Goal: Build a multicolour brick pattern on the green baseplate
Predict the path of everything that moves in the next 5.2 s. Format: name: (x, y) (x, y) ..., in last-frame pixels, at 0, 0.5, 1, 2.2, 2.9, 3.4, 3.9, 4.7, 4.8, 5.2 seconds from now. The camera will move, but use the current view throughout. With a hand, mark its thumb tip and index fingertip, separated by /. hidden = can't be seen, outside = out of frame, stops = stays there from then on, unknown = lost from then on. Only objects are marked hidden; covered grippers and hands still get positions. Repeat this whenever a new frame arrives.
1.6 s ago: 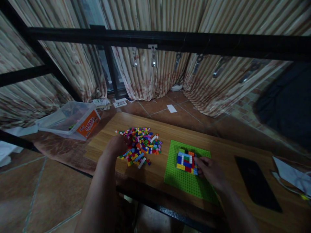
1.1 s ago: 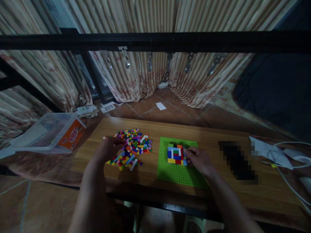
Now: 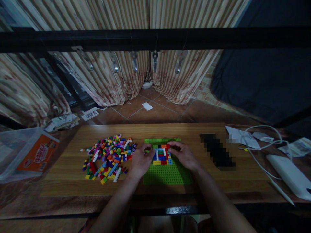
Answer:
long light blue brick: (113, 170) (113, 170) (113, 170) (113, 170) (113, 170) (113, 170) hidden hidden hidden (123, 164)
left hand: (153, 150)/(152, 146) (155, 154)/(156, 149) (156, 155)/(155, 148) (156, 158)/(155, 153) (157, 159)/(156, 155) (132, 139)/(136, 135) (133, 141)/(138, 134) (126, 139)/(131, 135) (113, 137)/(119, 133) (77, 139)/(80, 137)
right hand: (169, 149)/(167, 144) (169, 150)/(166, 148) (169, 150)/(166, 146) (169, 144)/(169, 149) (170, 145)/(171, 146) (142, 169)/(138, 169) (115, 177)/(112, 170) unknown

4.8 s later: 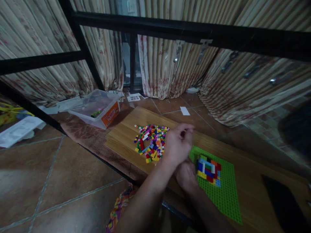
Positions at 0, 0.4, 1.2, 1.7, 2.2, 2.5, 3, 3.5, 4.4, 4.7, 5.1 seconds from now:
long light blue brick: hidden (168, 154) (219, 175) (218, 173) (217, 174) (216, 174) (217, 176) (218, 174) (219, 170) stops
left hand: (190, 128)/(194, 127) (161, 116)/(160, 115) (192, 137)/(192, 138) (202, 167)/(200, 163) (200, 166)/(198, 164) (201, 166)/(198, 163) (201, 168)/(199, 164) (220, 181)/(202, 156) (218, 178)/(202, 154) (219, 179)/(202, 153) (217, 182)/(202, 154)
right hand: (172, 157)/(169, 155) (166, 155)/(164, 151) (219, 179)/(213, 175) (219, 173)/(219, 176) (223, 170)/(217, 175) (220, 167)/(217, 176) (217, 167)/(218, 176) (217, 165)/(220, 173) (219, 173)/(220, 174) (218, 173)/(219, 175) (218, 176)/(217, 176)

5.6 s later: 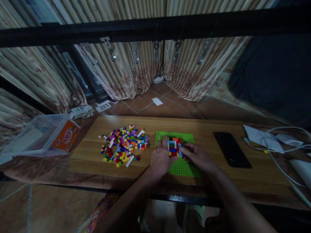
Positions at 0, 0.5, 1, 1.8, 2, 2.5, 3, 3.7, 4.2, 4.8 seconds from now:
long white brick: (130, 161) (130, 161) (130, 161) (139, 156) (182, 143) (187, 147) (183, 147) (184, 146) (184, 149) (183, 147)
left hand: (175, 157)/(166, 138) (162, 150)/(164, 136) (119, 126)/(118, 121) (115, 124)/(115, 121) (130, 127)/(128, 123) (167, 149)/(168, 146) (166, 150)/(166, 147) stops
right hand: (180, 148)/(181, 150) (188, 135)/(185, 139) (141, 169)/(135, 169) (141, 158)/(138, 158) (182, 140)/(180, 141) (187, 144)/(184, 145) (183, 143)/(181, 145) (181, 144)/(183, 146) (183, 139)/(184, 147) (185, 140)/(185, 148)

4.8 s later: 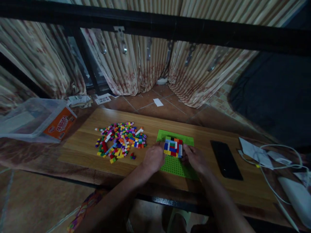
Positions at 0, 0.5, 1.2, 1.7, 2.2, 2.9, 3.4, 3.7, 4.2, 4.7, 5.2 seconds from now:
orange brick: hidden hidden hidden hidden hidden (168, 144) (175, 144) (175, 145) (173, 145) hidden hidden
left hand: (164, 154)/(165, 149) (164, 154)/(165, 149) (165, 155)/(164, 149) (152, 141)/(151, 141) (120, 143)/(119, 142) (166, 145)/(168, 144) (171, 146)/(172, 143) (171, 147)/(172, 142) (170, 147)/(171, 142) (170, 150)/(174, 147) (170, 152)/(174, 148)
right hand: (184, 145)/(182, 152) (180, 147)/(180, 149) (176, 150)/(180, 150) (177, 150)/(180, 150) (176, 151)/(179, 149) (178, 146)/(178, 148) (178, 148)/(178, 147) (179, 147)/(178, 147) (176, 143)/(179, 142) stops

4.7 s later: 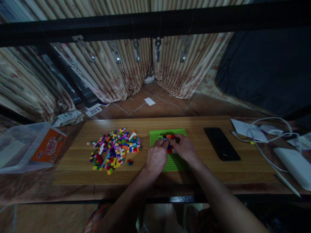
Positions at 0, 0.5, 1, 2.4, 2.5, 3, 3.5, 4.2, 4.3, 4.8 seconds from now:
small blue brick: hidden hidden hidden hidden hidden (138, 141) (158, 142) (159, 145) (157, 145) (115, 130)
small orange brick: hidden hidden hidden hidden hidden (140, 142) (161, 142) (162, 144) (161, 144) (139, 155)
left hand: (165, 148)/(169, 144) (166, 150)/(169, 145) (150, 137)/(153, 133) (122, 150)/(127, 144) (122, 150)/(127, 145) (141, 144)/(139, 143) (160, 145)/(160, 143) (162, 145)/(160, 147) (158, 143)/(156, 144) (116, 130)/(117, 128)
right hand: (169, 139)/(172, 138) (171, 139)/(172, 138) (168, 139)/(172, 139) (166, 145)/(170, 143) (166, 145)/(170, 143) (165, 142)/(166, 139) (159, 144)/(159, 144) (161, 146)/(161, 148) (161, 146)/(160, 148) (139, 157)/(137, 159)

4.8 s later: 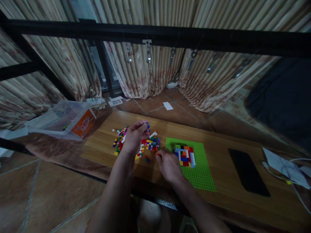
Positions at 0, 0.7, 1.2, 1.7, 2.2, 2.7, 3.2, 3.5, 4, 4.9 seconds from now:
small blue brick: (147, 124) (130, 122) (131, 123) (144, 129) hidden hidden hidden hidden hidden hidden
small lime green brick: hidden hidden hidden (157, 146) (182, 150) (180, 151) stops
left hand: (150, 125)/(148, 123) (129, 122)/(128, 123) (131, 123)/(129, 123) (144, 130)/(143, 129) (169, 157)/(174, 154) (172, 160)/(178, 156) (172, 160)/(177, 153) (172, 161)/(177, 153) (172, 162)/(176, 153) (174, 163)/(177, 154)
right hand: (158, 156)/(156, 157) (148, 140)/(147, 135) (142, 142)/(142, 139) (159, 146)/(159, 144) (184, 153)/(180, 147) (179, 155)/(173, 152) (182, 154)/(179, 151) (182, 154)/(179, 151) (182, 155)/(180, 150) (185, 153)/(183, 148)

